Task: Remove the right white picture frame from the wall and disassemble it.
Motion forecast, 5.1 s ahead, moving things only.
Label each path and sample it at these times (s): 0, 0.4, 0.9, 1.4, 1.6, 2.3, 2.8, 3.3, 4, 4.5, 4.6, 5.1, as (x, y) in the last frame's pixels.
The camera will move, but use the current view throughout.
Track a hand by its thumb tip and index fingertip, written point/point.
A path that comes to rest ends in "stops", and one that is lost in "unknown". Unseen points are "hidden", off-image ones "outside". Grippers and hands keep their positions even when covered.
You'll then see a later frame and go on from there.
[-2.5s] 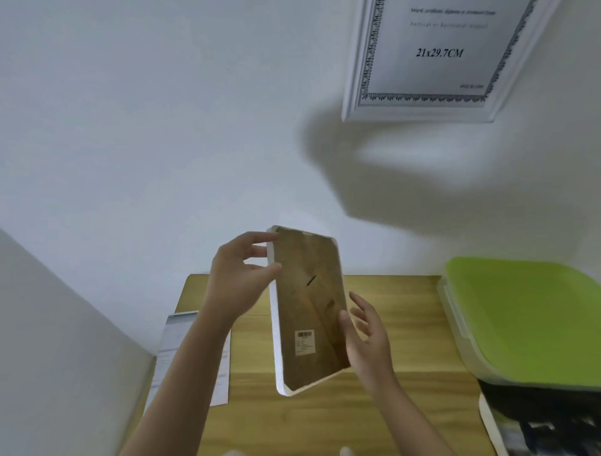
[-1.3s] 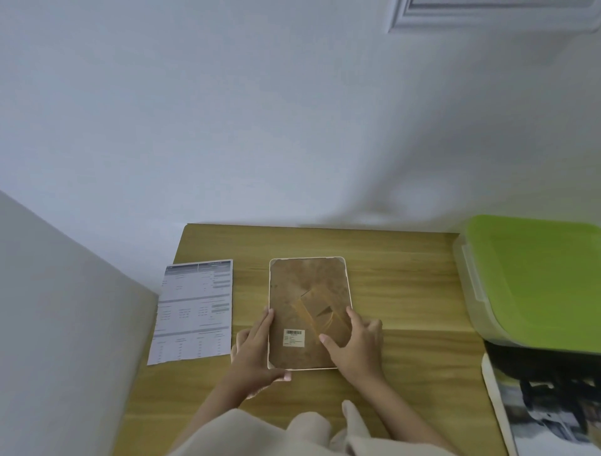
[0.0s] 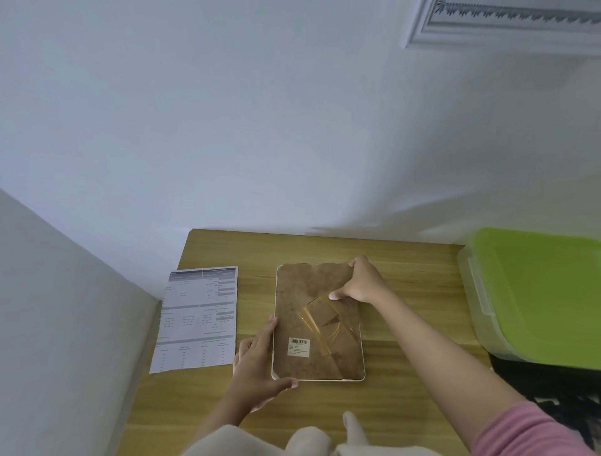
brown backing board: (317, 321) (319, 319) (318, 318) (314, 314) (307, 307) (369, 288) (390, 303) (398, 300) stops
left hand: (304, 386)/(276, 313) (302, 382)/(285, 320) (302, 380)/(286, 320) (296, 377)/(282, 317) (292, 365)/(276, 310) (346, 340)/(335, 289) (378, 345)/(371, 317) (348, 324)/(339, 299) (288, 349)/(269, 298) stops
right hand: (328, 296)/(350, 268) (329, 295)/(351, 266) (333, 295)/(350, 265) (337, 359)/(350, 321) (329, 352)/(343, 314) (396, 330)/(411, 301) (423, 339)/(436, 317) (404, 315)/(406, 298) (317, 290)/(326, 259) (318, 288)/(326, 261) (318, 291)/(324, 258) (331, 318)/(336, 285)

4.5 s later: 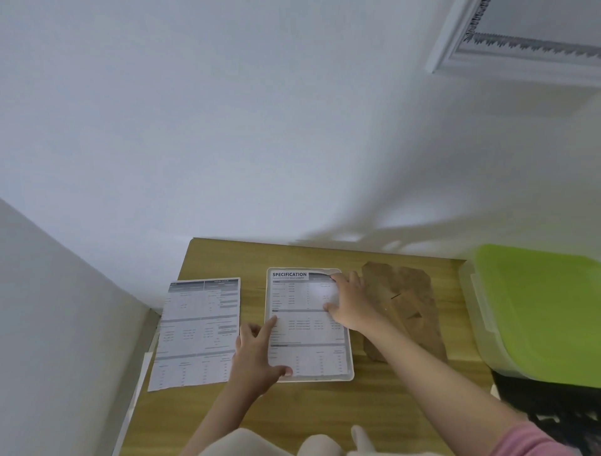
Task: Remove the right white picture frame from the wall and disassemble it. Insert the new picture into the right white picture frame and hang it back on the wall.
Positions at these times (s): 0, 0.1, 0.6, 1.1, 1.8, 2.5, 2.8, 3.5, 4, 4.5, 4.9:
printed sheet with SPECIFICATION heading: (308, 323) (307, 323) (309, 322) (352, 374) outside outside outside (544, 423) stops
truck picture with tables printed on its back: (197, 331) (197, 331) (197, 331) (197, 331) (197, 331) (197, 331) (197, 331) (197, 331) (197, 331) (206, 327) (209, 334)
left hand: (292, 365)/(273, 311) (292, 366)/(273, 312) (296, 363)/(273, 315) (306, 391)/(300, 345) outside/(481, 452) outside/(526, 445) outside/(520, 441) (315, 407)/(312, 387) (177, 379)/(160, 363) (187, 361)/(168, 348) (180, 366)/(172, 340)
right hand: (323, 302)/(330, 275) (324, 305)/(330, 272) (338, 334)/(343, 300) (373, 372)/(381, 338) outside outside/(595, 448) outside/(593, 445) (395, 400)/(399, 364) (247, 354)/(256, 323) (224, 344)/(235, 323) (226, 344)/(235, 323)

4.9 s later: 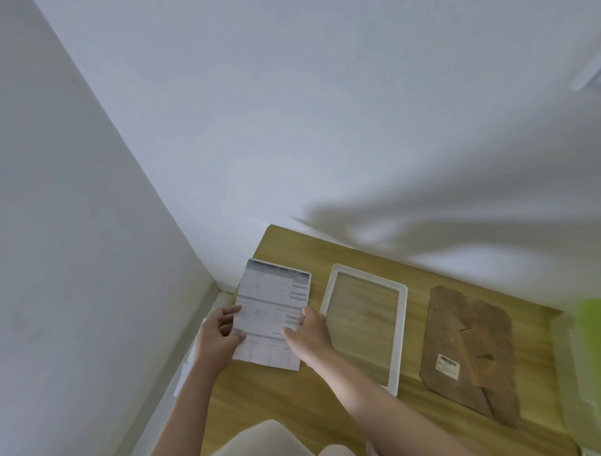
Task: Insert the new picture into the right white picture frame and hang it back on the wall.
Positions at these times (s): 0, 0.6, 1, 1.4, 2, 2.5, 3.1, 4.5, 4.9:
brown backing board: (470, 352) (470, 352) (470, 352) (470, 352) (470, 352) (470, 352) (472, 351) (363, 328) (363, 328)
truck picture with tables printed on its back: (271, 313) (296, 306) (359, 322) (360, 332) (362, 329) (355, 327) (355, 327) hidden hidden
left hand: (244, 334)/(242, 309) (275, 334)/(265, 304) (330, 338)/(325, 313) (333, 345)/(331, 320) (338, 340)/(333, 316) (418, 367)/(410, 344) (448, 382)/(425, 345) (324, 360)/(322, 331) (320, 360)/(323, 333)
right hand: (286, 326)/(296, 310) (321, 327)/(329, 299) (379, 348)/(388, 320) (380, 354)/(394, 328) (382, 351)/(400, 325) (475, 387)/(497, 373) (497, 390)/(516, 376) (383, 366)/(404, 347) (381, 366)/(403, 347)

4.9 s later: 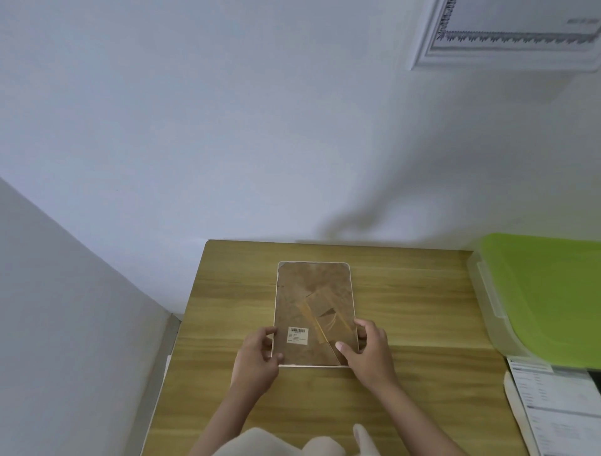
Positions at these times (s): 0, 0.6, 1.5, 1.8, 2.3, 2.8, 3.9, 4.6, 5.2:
small white picture frame: (316, 313) (314, 314) (314, 313) (315, 317) (323, 310) (334, 296) outside hidden outside
brown backing board: (316, 313) (314, 313) (314, 313) (315, 316) (329, 313) hidden hidden hidden hidden
truck picture with tables printed on its back: hidden hidden hidden hidden hidden (333, 289) outside hidden outside
left hand: (281, 356)/(279, 329) (281, 355)/(281, 314) (282, 356)/(281, 319) (275, 366)/(280, 325) (315, 366)/(316, 323) (343, 361)/(353, 333) outside unknown
right hand: (337, 343)/(353, 319) (332, 351)/(346, 281) (332, 349)/(344, 277) (337, 357)/(348, 297) (324, 306)/(341, 263) (359, 303)/(389, 260) outside unknown

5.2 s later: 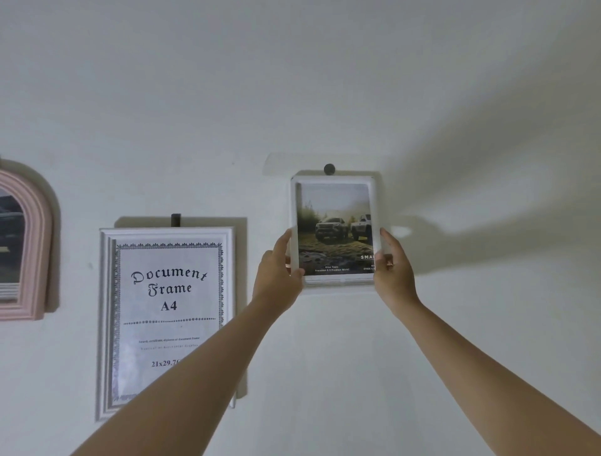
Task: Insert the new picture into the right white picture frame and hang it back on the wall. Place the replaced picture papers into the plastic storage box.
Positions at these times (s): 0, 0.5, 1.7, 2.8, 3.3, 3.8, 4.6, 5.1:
left hand: (299, 268)/(292, 226) (297, 358)/(280, 330) outside outside outside outside outside outside
right hand: (379, 251)/(381, 229) (381, 329)/(383, 307) outside outside outside outside unknown

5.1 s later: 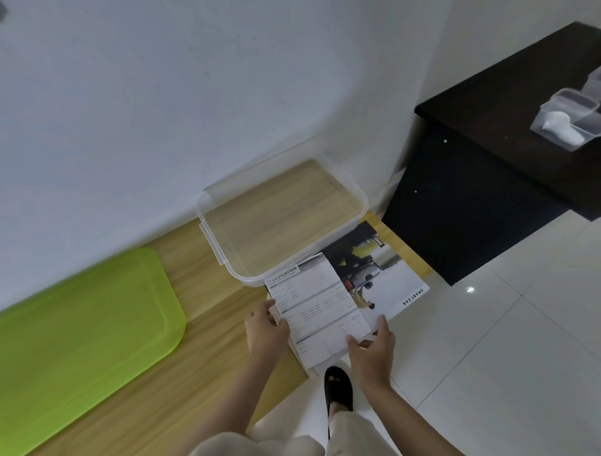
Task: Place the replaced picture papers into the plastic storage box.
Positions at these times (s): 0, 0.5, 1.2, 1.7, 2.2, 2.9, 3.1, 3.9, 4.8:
printed sheet with SPECIFICATION heading: (317, 309) (338, 317) (327, 254) (263, 228) (266, 229) (264, 235) stops
green plastic box lid: (80, 346) (80, 346) (80, 346) (80, 346) (80, 346) (80, 346) (80, 346) (90, 343) (232, 235)
Smart Car brochure: (353, 291) (365, 297) (357, 236) (294, 211) (297, 214) stops
left hand: (283, 320)/(274, 301) (305, 323)/(299, 303) (289, 258)/(280, 235) (230, 233)/(216, 209) (239, 228)/(227, 215) (172, 283)/(163, 271) (109, 328)/(101, 317) outside (167, 286)/(133, 264)
right hand: (348, 337)/(380, 314) (374, 342)/(402, 312) (369, 282)/(408, 250) (296, 240)/(331, 211) (291, 244)/(310, 220) (227, 280)/(238, 252) (182, 310)/(195, 280) (137, 320)/(160, 291) (288, 205)/(302, 190)

